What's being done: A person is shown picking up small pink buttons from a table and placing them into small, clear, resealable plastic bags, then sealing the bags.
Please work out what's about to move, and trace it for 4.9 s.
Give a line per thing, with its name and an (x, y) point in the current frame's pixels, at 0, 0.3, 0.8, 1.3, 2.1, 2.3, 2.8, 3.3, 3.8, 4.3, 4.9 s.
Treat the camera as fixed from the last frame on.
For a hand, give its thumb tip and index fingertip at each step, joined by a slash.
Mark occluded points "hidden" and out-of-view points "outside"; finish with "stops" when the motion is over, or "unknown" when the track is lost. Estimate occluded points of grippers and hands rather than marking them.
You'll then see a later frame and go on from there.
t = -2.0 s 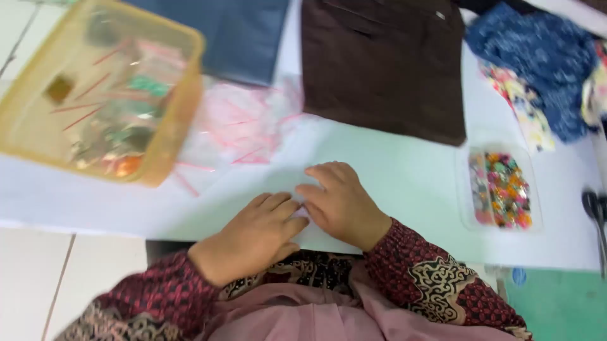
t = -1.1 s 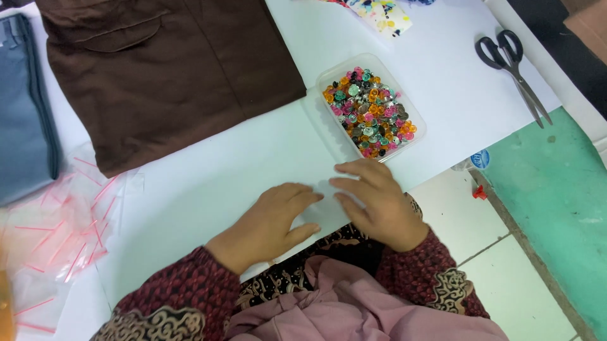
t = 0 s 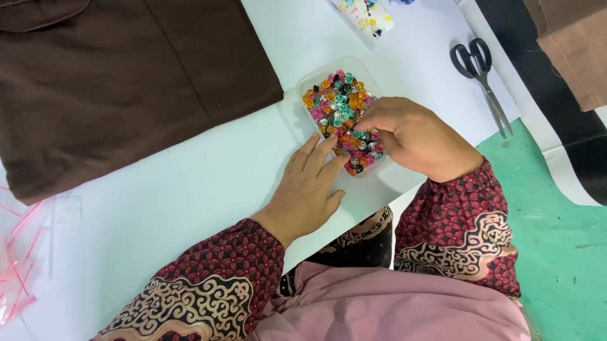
small pink button: hidden hidden hidden hidden hidden hidden hidden hidden (264, 190) (226, 216) (230, 213)
small pink button: hidden hidden hidden hidden hidden hidden hidden hidden (268, 189) (231, 212) (244, 204)
left hand: (338, 192)/(346, 157) (339, 192)/(346, 159) (338, 193)/(348, 162) (340, 193)/(346, 165) (340, 193)/(349, 163) (338, 193)/(349, 165) (341, 191)/(348, 160) (339, 178)/(348, 160) (266, 200)/(264, 193) (230, 220)/(236, 208) (323, 171)/(332, 163)
right hand: (380, 128)/(356, 126) (368, 143)/(360, 133) (368, 144)/(360, 137) (355, 148)/(345, 140) (364, 137)/(356, 127) (365, 134)/(359, 125) (356, 154)/(349, 147) (360, 154)/(352, 150) (277, 195)/(266, 197) (253, 220)/(259, 219) (345, 146)/(334, 138)

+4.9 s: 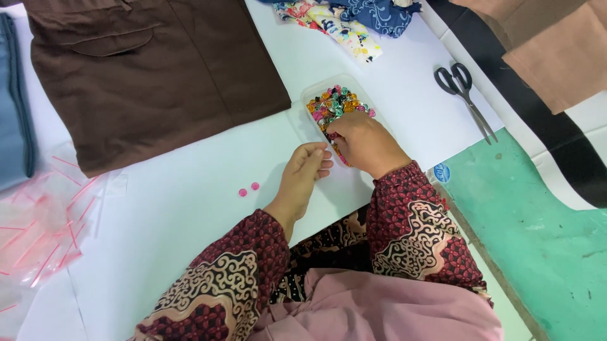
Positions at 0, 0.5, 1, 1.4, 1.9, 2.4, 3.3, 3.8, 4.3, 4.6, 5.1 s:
three small pink buttons: hidden hidden hidden hidden hidden hidden (314, 128) (282, 156) (250, 182) stops
left hand: (317, 152)/(326, 148) (301, 146)/(315, 146) (286, 141)/(309, 142) (287, 140)/(310, 143) (286, 140)/(313, 142) (276, 137)/(305, 136) (290, 145)/(304, 136) (219, 186)/(231, 183) (226, 199)/(236, 182) (230, 202)/(238, 181) (239, 193)/(245, 179)
right hand: (339, 139)/(329, 133) (333, 139)/(328, 132) (307, 120)/(294, 113) (339, 142)/(334, 140) (317, 119)/(307, 116) (315, 134)/(299, 128) (315, 126)/(311, 123) (252, 181)/(247, 176) (247, 194)/(236, 179) (248, 193)/(236, 179) (275, 189)/(261, 173)

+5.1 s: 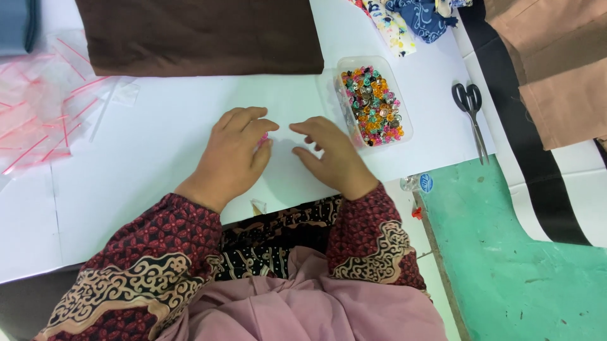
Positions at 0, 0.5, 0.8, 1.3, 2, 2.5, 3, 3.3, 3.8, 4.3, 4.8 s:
left hand: (265, 140)/(273, 128) (361, 112)/(367, 106) (341, 105)/(352, 106) (315, 97)/(333, 93) (318, 96)/(337, 97) (313, 96)/(332, 91) (313, 94)/(337, 91) (311, 93)/(337, 90) (313, 92)/(339, 91) stops
right hand: (298, 148)/(290, 128) (369, 126)/(360, 115) (365, 123)/(356, 114) (353, 96)/(339, 84) (365, 105)/(353, 95) (348, 100)/(339, 92) (352, 106)/(348, 102) (354, 108)/(347, 98) (356, 109)/(348, 100) (359, 106)/(355, 98) (371, 103)/(365, 96)

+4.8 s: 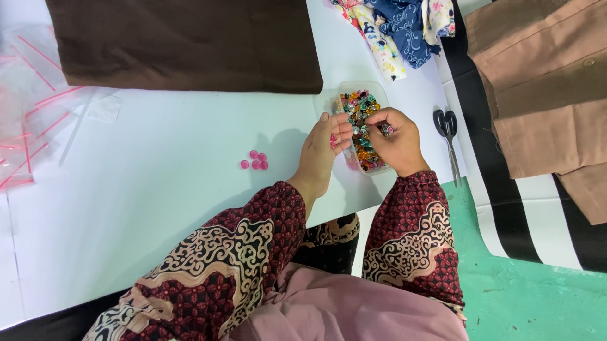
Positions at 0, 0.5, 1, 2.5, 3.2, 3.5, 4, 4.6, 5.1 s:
handful of small pink buttons: (333, 141) (331, 140) (332, 143) (335, 141) (336, 141) (336, 137) (317, 129) (249, 126) (264, 151)
left hand: (323, 115)/(347, 115) (317, 115)/(343, 113) (321, 116)/(347, 115) (322, 117)/(347, 117) (321, 117)/(347, 117) (317, 113)/(345, 115) (302, 108)/(328, 101) (246, 132)/(263, 118) (255, 162)/(281, 131)
right hand: (372, 128)/(367, 122) (346, 128)/(342, 120) (388, 129)/(380, 126) (365, 134)/(361, 126) (363, 131)/(359, 121) (356, 131)/(350, 117) (323, 138)/(326, 114) (271, 143)/(264, 127) (280, 170)/(275, 149)

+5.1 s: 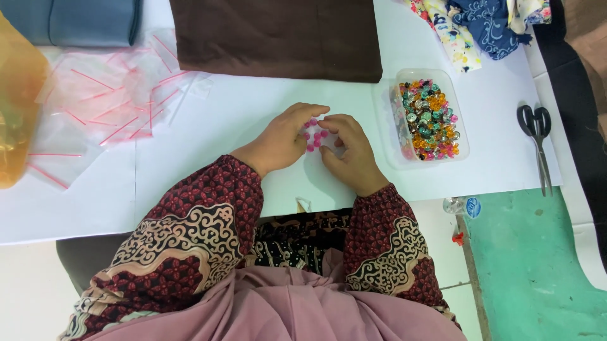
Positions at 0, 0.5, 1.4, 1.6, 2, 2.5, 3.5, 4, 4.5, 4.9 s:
handful of small pink buttons: (311, 129) (304, 142) stops
left hand: (301, 135)/(326, 110) (280, 152)/(297, 122) (293, 168)/(301, 123) (293, 168)/(303, 123) (286, 164)/(299, 121) (287, 163)/(297, 125) (290, 163)/(293, 130) (288, 165)/(292, 128) (230, 101)/(227, 87) (108, 65)/(104, 53)
right hand: (322, 145)/(319, 125) (307, 163)/(318, 117) (305, 163)/(315, 116) (302, 165)/(313, 116) (301, 162)/(313, 114) (302, 160)/(309, 116) (304, 163)/(311, 120) (324, 155)/(318, 125) (274, 66)/(259, 54) (251, 93)/(243, 86)

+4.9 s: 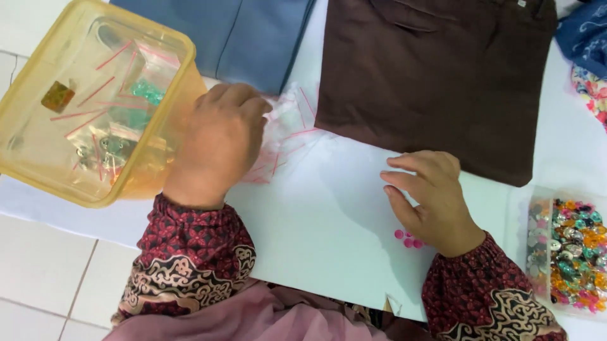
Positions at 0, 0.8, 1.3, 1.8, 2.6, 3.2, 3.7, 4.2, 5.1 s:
small clear resealable bag: hidden (278, 119) (334, 140) (405, 169) (412, 171) (406, 163) (398, 164) (379, 151) (396, 149)
left hand: (262, 122)/(262, 111) (257, 116)/(263, 118) (311, 131)/(308, 127) (393, 171)/(396, 170) (396, 168)/(401, 171) (400, 178)/(394, 181) (396, 171)/(397, 173) (395, 175)/(393, 185) (397, 180)/(391, 181)
right hand: (387, 184)/(383, 177) (291, 120)/(290, 121) (365, 140)/(356, 143) (413, 180)/(419, 165) (424, 174)/(422, 172) (428, 167)/(429, 170) (411, 173)/(413, 178) (395, 183)/(394, 177) (395, 182)/(397, 185)

